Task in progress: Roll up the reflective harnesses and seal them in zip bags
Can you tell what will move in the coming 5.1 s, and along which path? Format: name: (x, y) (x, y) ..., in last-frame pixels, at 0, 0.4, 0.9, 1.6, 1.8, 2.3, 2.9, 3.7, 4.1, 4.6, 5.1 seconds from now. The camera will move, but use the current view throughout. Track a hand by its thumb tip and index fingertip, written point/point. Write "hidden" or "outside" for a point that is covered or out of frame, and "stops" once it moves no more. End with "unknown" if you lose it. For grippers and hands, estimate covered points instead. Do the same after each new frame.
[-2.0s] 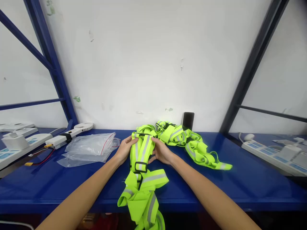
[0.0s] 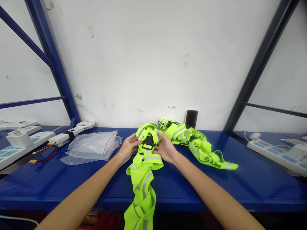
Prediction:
neon yellow reflective harness: (145, 165) (144, 166) (148, 160) (151, 153) (151, 154) (151, 155) (150, 147) (147, 140) (151, 141) (151, 147) (152, 147)
left hand: (143, 141)/(143, 133) (143, 141)/(142, 133) (148, 147)/(148, 135) (150, 138)/(152, 135) (155, 143)/(157, 143) (158, 148)/(157, 153) (151, 151)/(146, 158) (135, 126)/(149, 124) (153, 148)/(156, 142) (154, 143)/(158, 137) (145, 133)/(156, 133)
right hand: (157, 133)/(151, 134) (153, 138)/(148, 141) (153, 145)/(155, 132) (158, 131)/(160, 124) (156, 135)/(157, 129) (160, 132)/(164, 130) (164, 131)/(164, 125) (153, 145)/(150, 141) (153, 150)/(150, 147) (154, 154)/(151, 152) (154, 146)/(149, 141)

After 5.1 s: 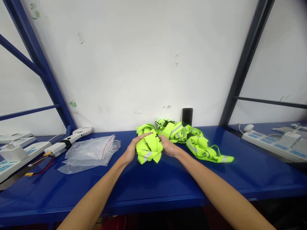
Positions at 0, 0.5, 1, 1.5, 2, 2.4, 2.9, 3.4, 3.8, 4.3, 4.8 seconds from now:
neon yellow reflective harness: (149, 148) (150, 143) (151, 139) (156, 135) (148, 145) (143, 147) (148, 148) (143, 148) (143, 156) stops
left hand: (141, 135)/(152, 134) (152, 141)/(154, 139) (155, 142)/(156, 140) (156, 154)/(147, 130) (149, 144)/(149, 135) (139, 143)/(141, 144) (142, 143)/(147, 136) (141, 147)/(146, 134) (145, 151)/(147, 142) (147, 140)/(149, 142) (145, 139)/(142, 137)
right hand: (152, 146)/(147, 142) (153, 135)/(152, 135) (154, 136)/(155, 129) (158, 132)/(164, 121) (149, 145)/(149, 136) (152, 149)/(141, 142) (150, 163)/(144, 149) (148, 147)/(142, 137) (143, 149)/(138, 141) (146, 143)/(141, 137) (142, 149)/(144, 143)

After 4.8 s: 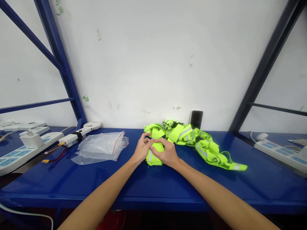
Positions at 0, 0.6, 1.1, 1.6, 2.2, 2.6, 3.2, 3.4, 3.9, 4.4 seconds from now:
neon yellow reflective harness: (154, 154) (155, 152) (159, 148) (164, 142) (161, 143) (161, 144) (160, 143) (160, 143) (160, 143) (158, 145)
clear zip bag: (102, 143) (106, 143) (134, 140) (142, 138) (145, 139) (145, 140) (148, 138) (149, 138) (151, 138) (154, 142)
left hand: (155, 138)/(152, 136) (121, 155)/(122, 131) (144, 147)/(147, 131) (159, 148)/(159, 132) (160, 150)/(164, 136) (164, 152)/(165, 138) (164, 151)/(163, 134) (165, 152)/(164, 135) (164, 150)/(163, 133) (166, 153)/(164, 135)
right hand: (153, 147)/(154, 141) (155, 142)/(158, 142) (162, 134)/(165, 139) (169, 130)/(174, 136) (167, 130)/(170, 137) (167, 131)/(169, 138) (166, 132)/(168, 137) (168, 131)/(167, 133) (164, 132)/(161, 131) (164, 140)/(165, 134)

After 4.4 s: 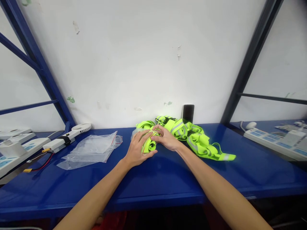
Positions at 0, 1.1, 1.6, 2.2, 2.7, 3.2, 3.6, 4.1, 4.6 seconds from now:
neon yellow reflective harness: (147, 144) (141, 145) (137, 147) stops
clear zip bag: (142, 141) (144, 144) (140, 146) stops
left hand: (155, 151)/(153, 133) (151, 132)/(153, 127) (146, 133)/(146, 129) (143, 131)/(143, 134) (144, 130)/(144, 133) (143, 131)/(144, 134) (143, 131)/(143, 135) stops
right hand: (152, 138)/(153, 132) (154, 130)/(153, 133) (151, 143)/(152, 143) (150, 135)/(147, 136) (148, 137)/(148, 139) stops

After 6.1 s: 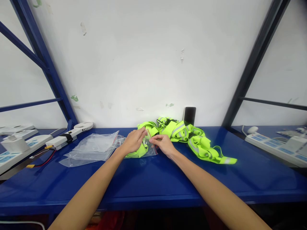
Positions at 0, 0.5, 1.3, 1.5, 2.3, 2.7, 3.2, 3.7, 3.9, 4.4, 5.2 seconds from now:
neon yellow reflective harness: (137, 148) (137, 148) (137, 149) (137, 149) (137, 150) (137, 149) (138, 149) (138, 148) (136, 142) (117, 114) (108, 126)
clear zip bag: (140, 147) (140, 147) (140, 148) (140, 148) (140, 148) (140, 148) (141, 148) (140, 147) (139, 141) (119, 112) (110, 125)
left hand: (147, 132)/(146, 137) (147, 132)/(147, 136) (150, 137)/(151, 138) (150, 136)/(150, 138) (149, 134)/(148, 138) (149, 133)/(147, 138) (149, 133)/(147, 138) (144, 131)/(147, 129) (127, 125)/(130, 123) (118, 137)/(116, 138) (117, 134)/(116, 132)
right hand: (148, 140)/(150, 141) (149, 140)/(150, 141) (149, 138)/(150, 141) (149, 138)/(150, 142) (151, 144)/(152, 146) (152, 146)/(154, 149) (153, 150)/(155, 152) (151, 150)/(153, 151) (151, 138)/(154, 142) (131, 106)/(133, 110) (120, 128)/(123, 121)

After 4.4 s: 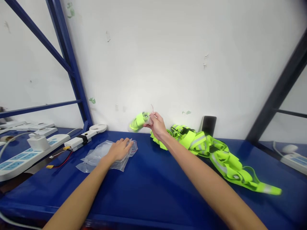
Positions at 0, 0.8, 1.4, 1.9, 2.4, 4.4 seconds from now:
neon yellow reflective harness: (140, 121) (124, 130) stops
clear zip bag: (142, 120) (126, 130) stops
neon yellow reflective harness: (160, 141) (160, 141) (155, 154) (179, 155) (170, 161) (179, 168)
left hand: (132, 142)/(130, 143) (132, 140)/(131, 137) (133, 137)/(134, 132) (162, 154)/(163, 140) (158, 146)/(157, 142) (156, 144)/(149, 129)
right hand: (150, 112)/(151, 116) (133, 133)/(137, 125) (156, 154)/(151, 143) unknown

